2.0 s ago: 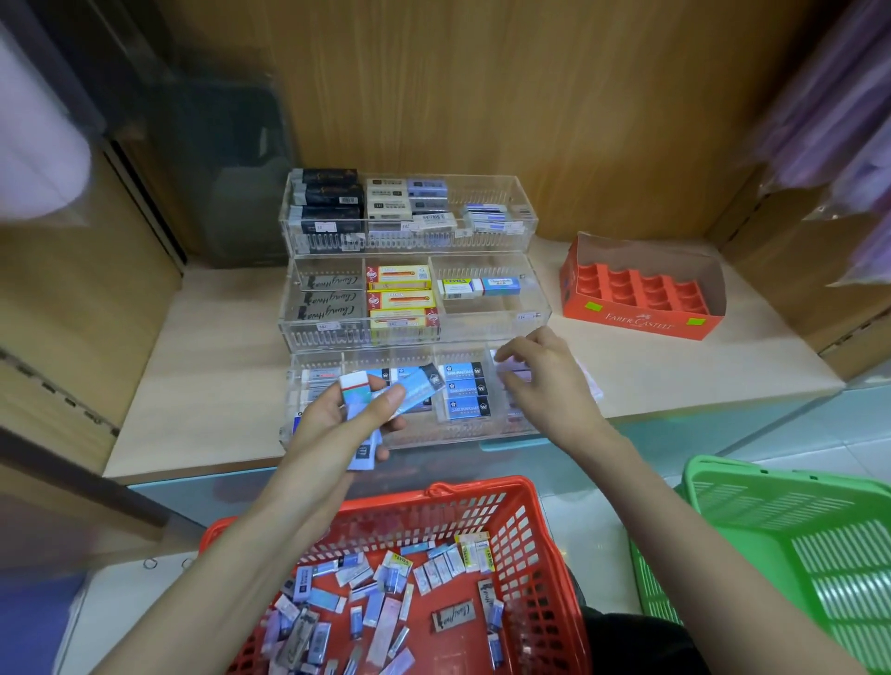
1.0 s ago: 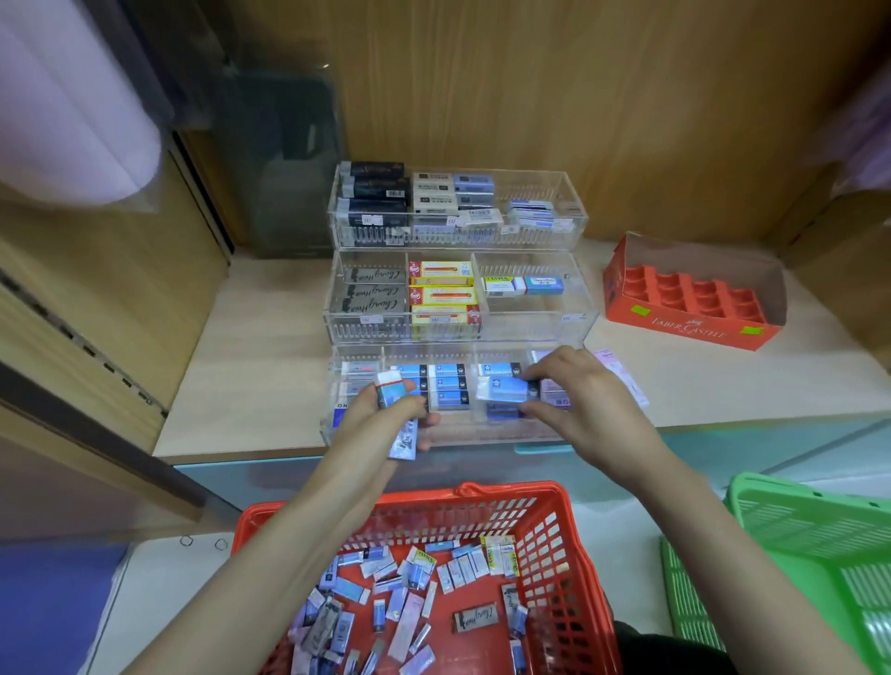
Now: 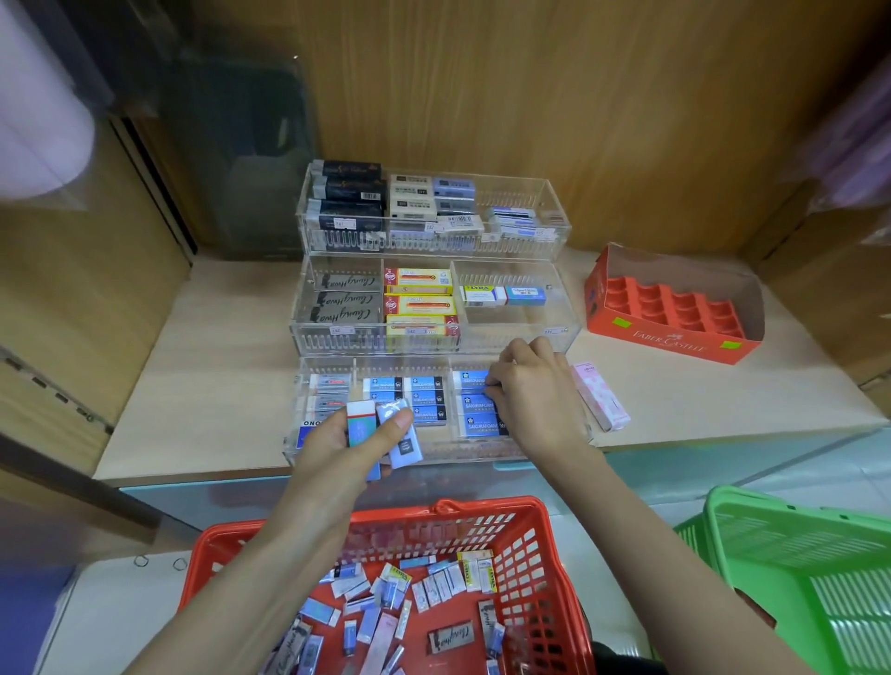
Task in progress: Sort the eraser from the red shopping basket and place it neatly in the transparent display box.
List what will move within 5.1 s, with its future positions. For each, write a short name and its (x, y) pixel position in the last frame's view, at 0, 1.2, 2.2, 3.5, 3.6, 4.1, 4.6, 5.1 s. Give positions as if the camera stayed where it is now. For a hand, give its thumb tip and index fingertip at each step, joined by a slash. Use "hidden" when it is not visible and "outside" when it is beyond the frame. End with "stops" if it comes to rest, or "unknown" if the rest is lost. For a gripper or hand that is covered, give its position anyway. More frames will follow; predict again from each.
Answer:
pale blue eraser with barcode: (401, 434) (410, 424) (416, 401) (455, 197) stops
blue eraser with white tip: (362, 429) (359, 445) (349, 423) (350, 329) (356, 331) (352, 323) (457, 339) (519, 349)
left hand: (409, 409)/(406, 411) (387, 392)/(399, 412) (386, 387)/(396, 388) (347, 312)/(350, 298) (360, 307)/(359, 297) (326, 311)/(331, 304) (387, 351)/(394, 343) (496, 351)/(493, 335)
right hand: (498, 399)/(502, 396) (397, 453)/(415, 428) (424, 412)/(417, 383) (458, 218)/(453, 191) (456, 216)/(455, 190) (412, 243)/(407, 238) (466, 359)/(463, 323) (531, 354)/(522, 341)

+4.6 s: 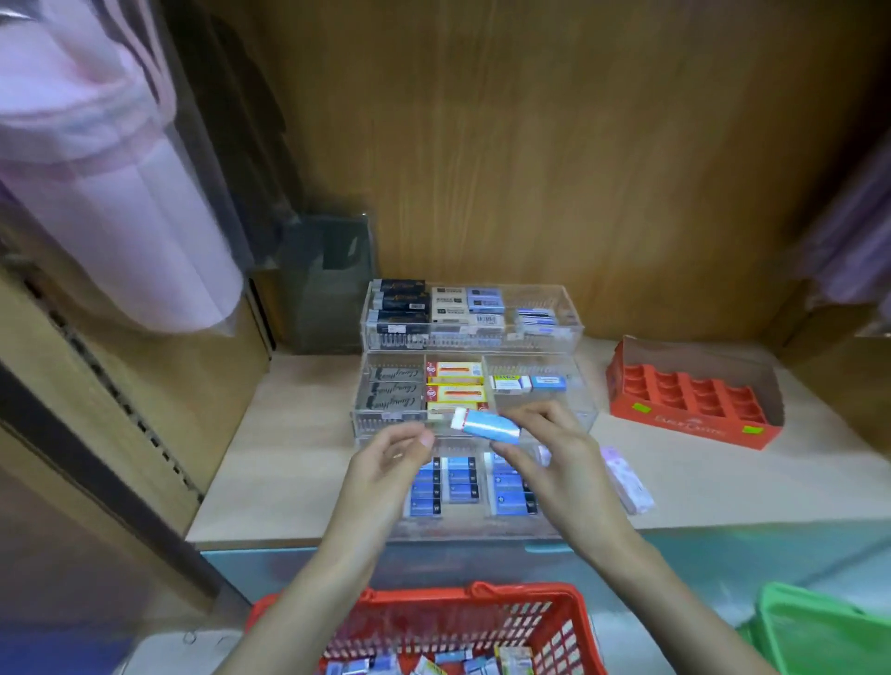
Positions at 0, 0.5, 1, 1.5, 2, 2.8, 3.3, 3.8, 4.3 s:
blue eraser with white tip: (486, 425) (539, 433) (553, 405) (545, 394) stops
left hand: (430, 434)/(435, 428) (520, 434)/(516, 421) (506, 406)/(498, 394) (488, 421)/(492, 413) (431, 551)/(436, 536) outside outside/(365, 664) outside outside
right hand: (493, 442)/(491, 411) (549, 438)/(542, 427) (553, 401)/(556, 388) (559, 385)/(558, 381) (556, 390)/(559, 387) outside outside/(495, 665) outside outside

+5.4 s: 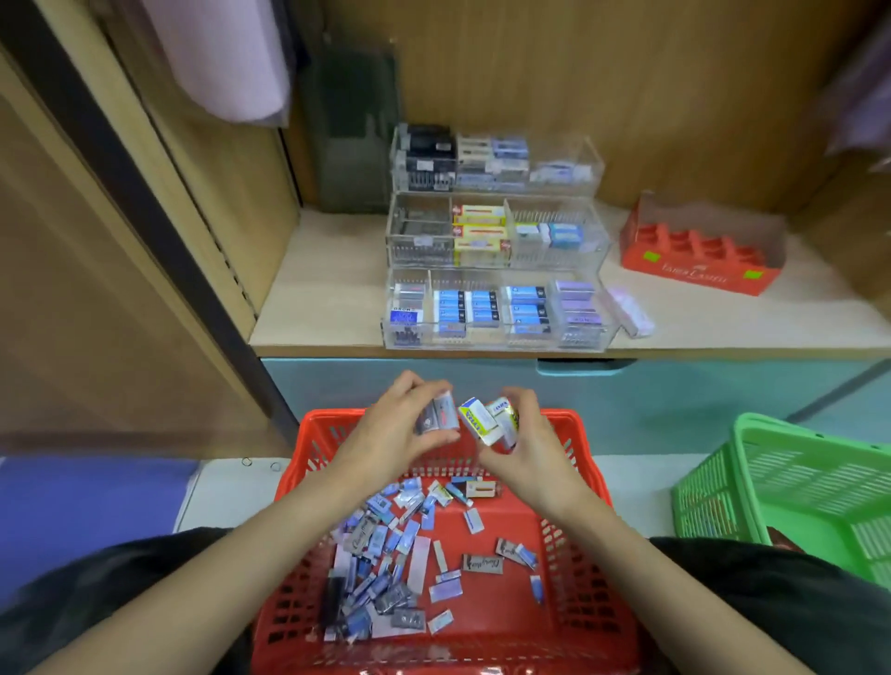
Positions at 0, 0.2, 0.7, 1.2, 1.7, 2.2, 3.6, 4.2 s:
white eraser with yellow-green label: (479, 419) (495, 378) (546, 263) (484, 208) (472, 226) stops
white eraser with yellow-green label: (504, 419) (522, 378) (572, 263) (499, 202) (520, 205) (527, 224) (528, 231) (538, 221)
small grey wrapped eraser: (445, 409) (456, 365) (468, 284) (448, 246) (452, 243) (456, 252) (461, 278) (462, 279)
small grey wrapped eraser: (433, 413) (442, 369) (455, 286) (436, 249) (441, 247) (446, 254) (452, 281) (452, 282)
small grey wrapped eraser: (423, 418) (432, 375) (444, 294) (425, 259) (431, 257) (436, 264) (443, 291) (443, 292)
left hand: (458, 430)/(451, 380) (468, 385)/(462, 331) (478, 304)/(467, 258) (458, 267)/(454, 223) (463, 261)/(455, 221) (465, 271)/(459, 231) (473, 292)/(463, 255) (473, 293)/(463, 256)
right hand: (478, 443)/(495, 395) (493, 403)/(512, 352) (538, 285)/(564, 241) (484, 225)/(500, 190) (509, 196)/(526, 191) (535, 226)/(548, 215) (532, 241)/(532, 227) (540, 218)/(542, 208)

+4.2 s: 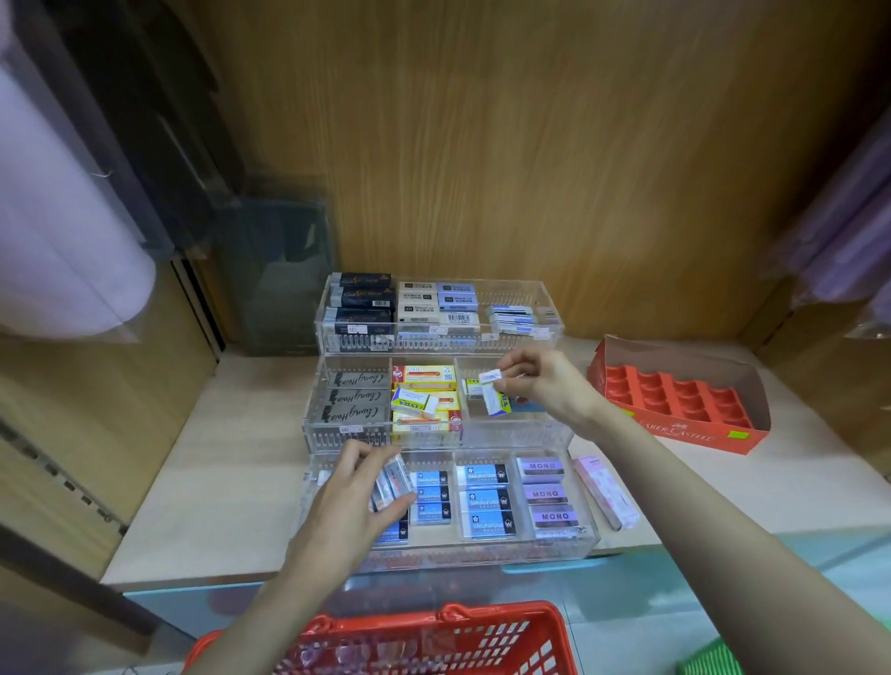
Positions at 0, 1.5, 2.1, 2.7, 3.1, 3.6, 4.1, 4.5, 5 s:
white eraser with yellow-green label: (493, 390) (475, 396) (477, 394) stops
small grey wrapped eraser: (400, 477) (398, 477) (398, 476) (408, 472) (399, 469) (388, 488) (340, 486) hidden hidden
small grey wrapped eraser: (387, 483) (385, 482) (386, 483) (394, 479) (382, 479) (295, 520) (252, 511) (277, 520) (299, 491)
small grey wrapped eraser: (377, 490) (376, 489) (376, 490) (381, 487) (369, 490) (284, 519) (217, 521) (221, 536) (231, 532)
left hand: (415, 490)/(404, 437) (413, 491)/(401, 438) (412, 488)/(402, 435) (420, 493)/(397, 456) (418, 495)/(396, 450) (335, 503)/(299, 512) (259, 511)/(258, 493) (287, 521)/(283, 497) (292, 499)/(294, 483)
right hand: (496, 386)/(498, 372) (482, 411)/(475, 412) (467, 407)/(469, 390) (425, 481)/(424, 484) (406, 474)/(407, 474) (385, 500)/(389, 490) (339, 497)/(339, 484) (331, 498)/(336, 487) (300, 503)/(311, 469)

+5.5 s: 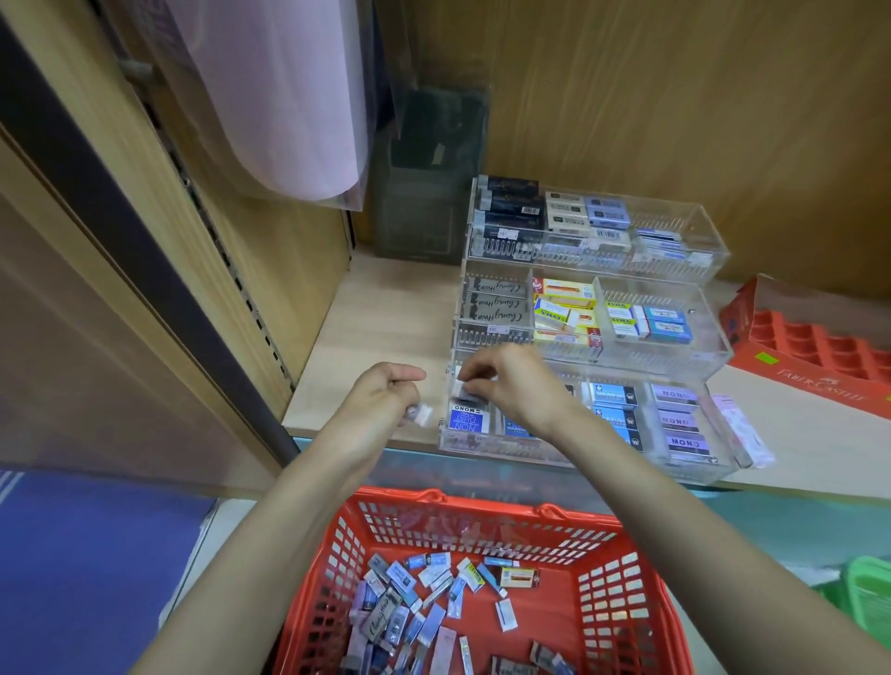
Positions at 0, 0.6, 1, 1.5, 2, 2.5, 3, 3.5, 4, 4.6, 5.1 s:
white eraser with yellow-green label: (555, 313) (555, 313) (555, 313) (555, 313) (555, 313) (548, 308) (665, 304) (614, 304) (624, 304) (616, 297) (628, 327)
small grey wrapped eraser: (419, 413) (444, 377) (468, 384) (468, 379) hidden hidden hidden hidden hidden hidden hidden
left hand: (409, 392)/(426, 378) (434, 369)/(423, 367) (471, 403)/(464, 386) (476, 436)/(442, 369) (476, 434)/(457, 366) (520, 391)/(500, 320) (548, 367)/(521, 299) (539, 370)/(520, 303) (531, 419)/(524, 369) (546, 377)/(530, 314) (553, 372)/(528, 323)
right hand: (469, 382)/(460, 375) (464, 376)/(460, 379) (481, 375)/(481, 371) (479, 384)/(473, 378) (490, 409)/(485, 397) (548, 314)/(557, 304) (667, 307)/(665, 299) (620, 301)/(615, 299) (698, 333)/(683, 323) (612, 293)/(631, 307) (625, 326)/(629, 314)

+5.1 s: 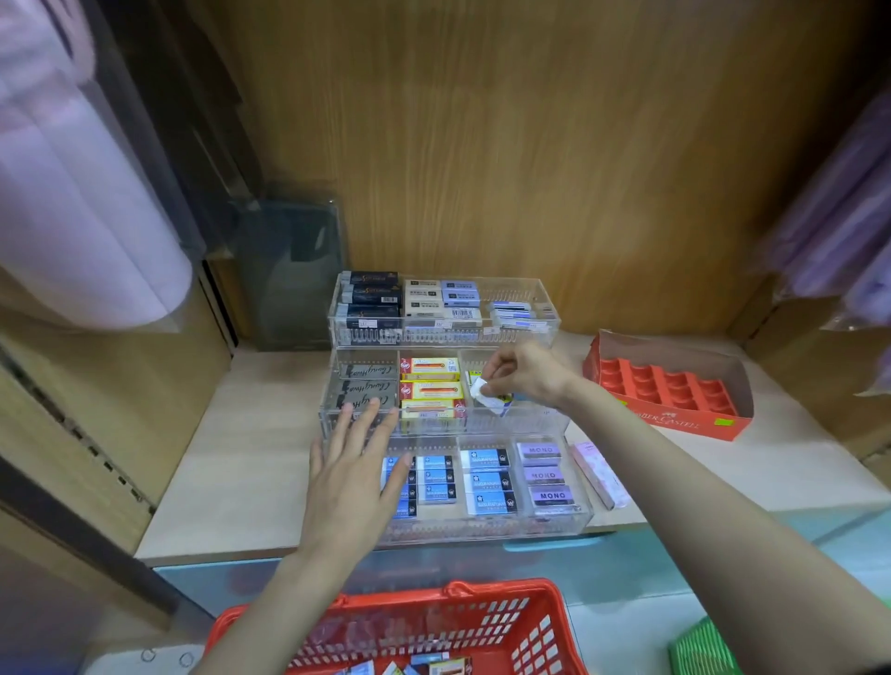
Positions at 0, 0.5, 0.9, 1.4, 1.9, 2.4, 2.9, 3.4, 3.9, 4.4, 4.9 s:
cream eraser with orange stripe: (448, 668) (448, 668) (448, 668) (448, 668) (448, 668) (448, 668) (448, 668) (436, 671) outside outside outside
left hand: (407, 453)/(392, 405) (407, 426)/(394, 412) (483, 383)/(483, 372) (502, 426)/(485, 415) (497, 422)/(489, 401) (408, 612)/(407, 575) outside outside/(349, 660) outside/(364, 665) outside outside
right hand: (484, 394)/(487, 382) (477, 405)/(484, 390) (506, 373)/(493, 374) (524, 392)/(508, 389) (506, 410)/(520, 435) (501, 553)/(483, 536) outside outside/(445, 657) outside/(429, 663) outside outside

